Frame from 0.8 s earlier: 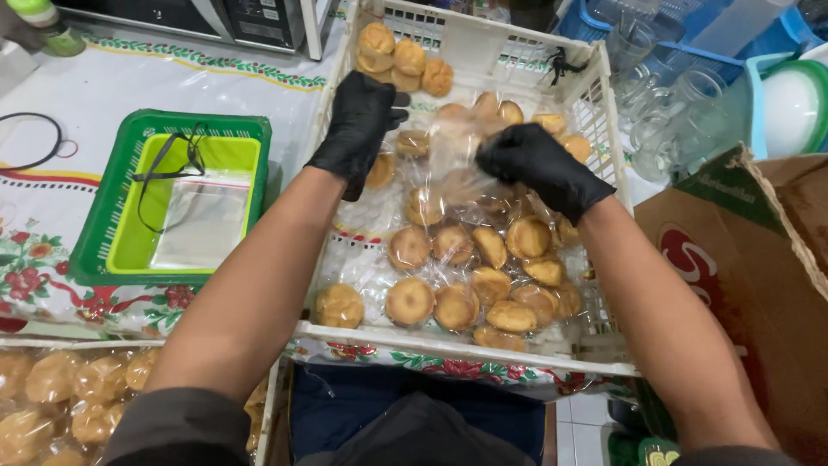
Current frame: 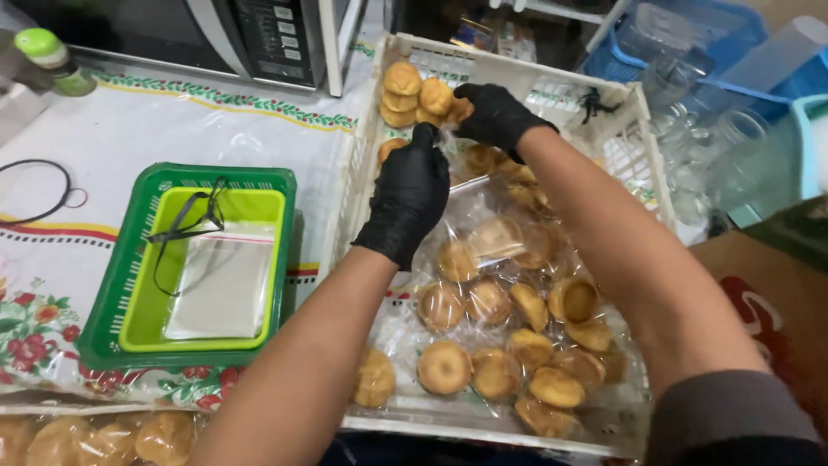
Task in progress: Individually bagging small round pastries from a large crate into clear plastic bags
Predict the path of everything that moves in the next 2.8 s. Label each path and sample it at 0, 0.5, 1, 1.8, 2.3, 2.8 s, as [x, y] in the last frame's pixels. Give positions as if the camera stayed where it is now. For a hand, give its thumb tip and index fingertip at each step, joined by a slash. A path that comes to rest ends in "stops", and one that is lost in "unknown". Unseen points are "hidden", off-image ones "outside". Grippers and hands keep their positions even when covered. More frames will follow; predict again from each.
round golden pastry: [459, 110] [504, 67] [528, 159] [499, 161] [502, 204] [493, 227]
clear plastic bag: [474, 210] [476, 214] [486, 219] [496, 227] [484, 246] [491, 236]
left hand: [440, 156]/[436, 140] [455, 132]/[455, 131] [483, 160]/[481, 153] [518, 193]/[512, 176] [511, 234]/[517, 208] [517, 194]/[524, 180]
right hand: [468, 137]/[453, 94] [522, 53]/[496, 61] [519, 171]/[520, 129] [494, 178]/[511, 141] [497, 213]/[498, 190] [504, 183]/[501, 202]

